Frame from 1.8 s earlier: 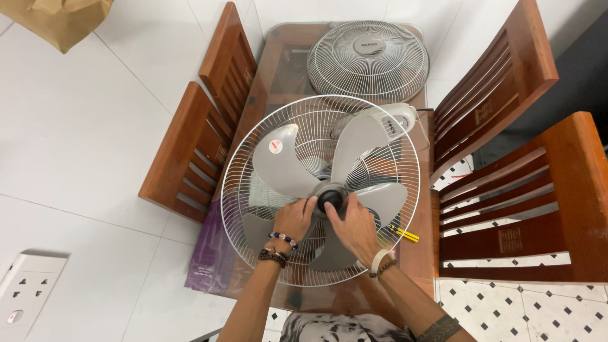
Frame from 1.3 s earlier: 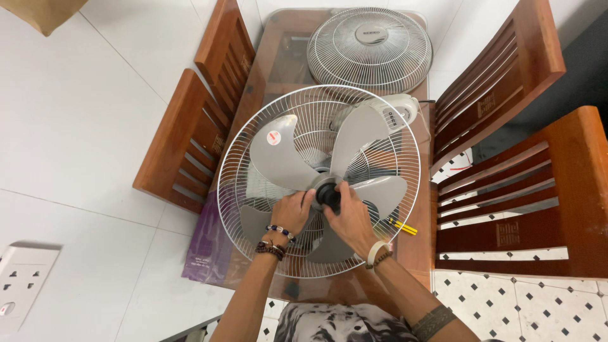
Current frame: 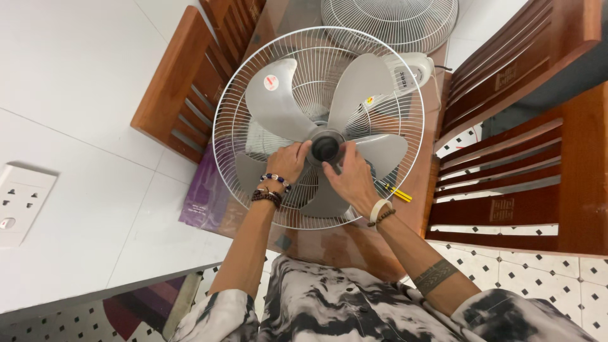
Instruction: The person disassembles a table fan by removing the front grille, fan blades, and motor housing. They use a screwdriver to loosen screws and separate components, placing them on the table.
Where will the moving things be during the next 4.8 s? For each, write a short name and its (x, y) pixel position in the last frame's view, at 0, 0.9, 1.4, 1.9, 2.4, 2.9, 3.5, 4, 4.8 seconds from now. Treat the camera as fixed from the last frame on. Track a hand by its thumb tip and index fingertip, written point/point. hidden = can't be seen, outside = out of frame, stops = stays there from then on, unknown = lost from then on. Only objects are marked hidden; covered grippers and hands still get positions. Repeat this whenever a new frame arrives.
round black blade cap: (325, 148) (327, 154) (358, 149) (409, 163) (405, 160) stops
grey five-blade fan propeller: (324, 146) (328, 147) (327, 145) (309, 135) (309, 137) (307, 134) (308, 136) (309, 137) (412, 170)
white wire rear grille: (318, 131) (318, 131) (320, 125) (306, 117) (308, 118) (304, 118) (306, 120) (305, 118) (309, 128)
white fan motor and base: (371, 99) (371, 99) (390, 81) (383, 88) (369, 91) (362, 94) (364, 98) (365, 95) (369, 96)
left hand: (308, 144)/(303, 153) (308, 146)/(304, 154) (306, 142)/(302, 149) (285, 132)/(282, 138) (300, 140)/(287, 139) (307, 145)/(291, 140) (310, 144)/(294, 140) (310, 142)/(292, 140) (381, 165)/(371, 138)
right hand: (324, 164)/(340, 148) (319, 165)/(335, 146) (354, 153)/(370, 151) (404, 165)/(422, 163) (421, 153)/(429, 151) (316, 140)/(331, 118) (315, 143)/(330, 131) (315, 143)/(330, 130) (416, 171)/(436, 161)

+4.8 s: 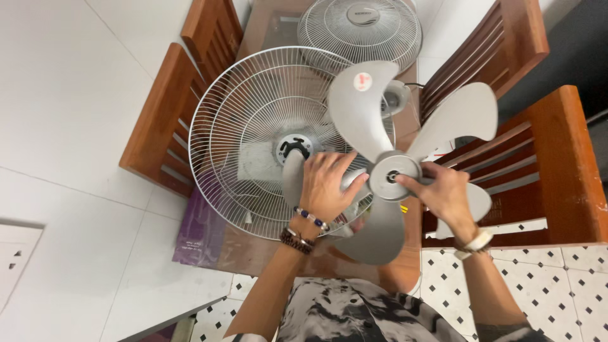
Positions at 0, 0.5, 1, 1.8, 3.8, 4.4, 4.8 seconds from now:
round black blade cap: (389, 172) (389, 172) (389, 172) (389, 172) (389, 172) (386, 179) (383, 230)
grey five-blade fan propeller: (393, 177) (506, 195) (463, 198) (480, 160) outside stops
white wire rear grille: (295, 148) (290, 149) (283, 149) (279, 145) (272, 172) (275, 157) (283, 147)
left hand: (366, 176)/(353, 153) (338, 218)/(352, 228) (324, 218)/(333, 215) (315, 215)/(323, 212) (314, 212)/(321, 215) (313, 232)/(321, 234) (304, 240)/(313, 241)
right hand: (400, 180)/(417, 169) (499, 204)/(533, 207) (460, 206)/(486, 210) (479, 177)/(511, 178) (396, 29)/(399, 26) (386, 179)/(390, 166) (379, 233)/(385, 220)

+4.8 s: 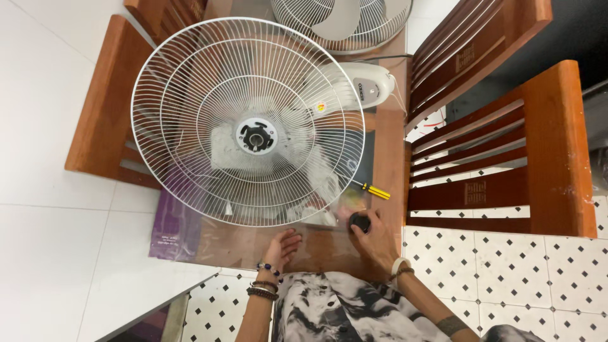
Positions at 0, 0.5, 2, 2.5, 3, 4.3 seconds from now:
round black blade cap: (359, 222) (349, 236) (349, 236) (349, 236) (349, 236) hidden
white wire rear grille: (255, 135) (262, 139) (267, 136) (268, 140) (269, 141) (273, 140)
left hand: (282, 232)/(292, 231) (242, 164)/(237, 147) (171, 56)/(172, 48) (174, 54)/(174, 46) (175, 50)/(177, 47) (182, 51)/(187, 48)
right hand: (354, 228)/(360, 214) (307, 175)/(302, 185) (271, 127)/(255, 151) (264, 131)/(265, 150) (260, 133)/(265, 151) (265, 153)/(273, 131)

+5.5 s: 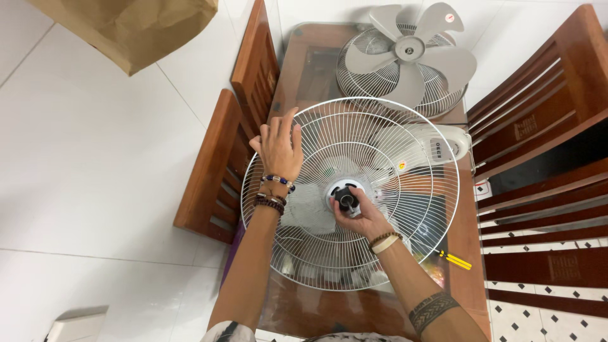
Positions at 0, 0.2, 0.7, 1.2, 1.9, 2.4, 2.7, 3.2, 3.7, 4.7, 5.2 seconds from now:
right hand: (352, 188)/(337, 205) (340, 189)/(345, 198) (347, 211)/(348, 188) (359, 191)/(344, 203) (339, 192)/(349, 198) (338, 214)/(346, 193) (356, 196)/(341, 210) (338, 199)/(358, 198) (347, 217)/(332, 201) (340, 219)/(340, 198) (340, 218)/(342, 193)

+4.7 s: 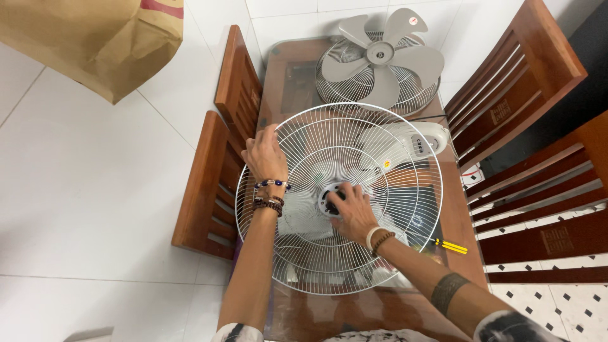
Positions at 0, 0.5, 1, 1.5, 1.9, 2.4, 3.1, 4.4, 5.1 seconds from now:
white wire rear grille: (337, 199) (336, 199) (335, 215) (337, 217) (341, 217) (339, 220) (346, 232) (358, 233) (376, 240)
black grille lock nut: (334, 200) (333, 201) (337, 219) (378, 229) (487, 196) (453, 228) stops
white fan motor and base: (387, 161) (387, 161) (387, 161) (387, 161) (387, 161) (387, 161) (387, 161) (373, 173) (371, 168)
left hand: (275, 135)/(276, 126) (275, 134)/(275, 126) (279, 148)/(279, 138) (279, 148)/(281, 142) (280, 148)/(281, 143) (261, 199)/(243, 188) (255, 258)/(252, 248) (319, 224)/(330, 231) (339, 214)/(346, 217)
right hand: (333, 216)/(330, 196) (332, 216)/(331, 192) (341, 240)/(329, 231) (365, 235)/(370, 225) (468, 193)/(487, 188) (456, 219)/(462, 218) (439, 248)/(436, 232) (442, 268)/(433, 261) (471, 288)/(462, 278)

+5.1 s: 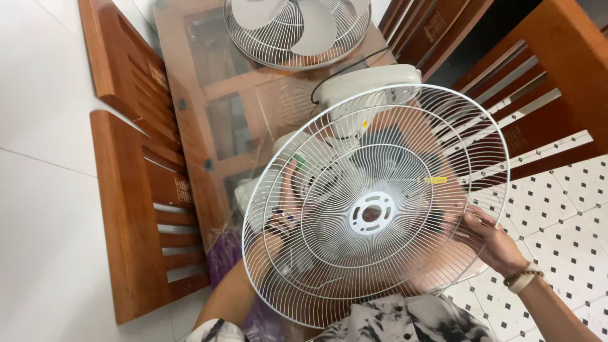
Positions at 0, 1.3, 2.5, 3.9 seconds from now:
white wire rear grille: (371, 213) outside outside outside
white fan motor and base: (342, 133) (344, 174) (344, 179) (332, 182)
left hand: (312, 188)/(318, 186) (290, 197)/(289, 195) (292, 203)/(291, 201) (293, 227)/(292, 217)
right hand: (469, 216)/(455, 208) (357, 26)/(352, 17) outside (338, 166)/(339, 162)

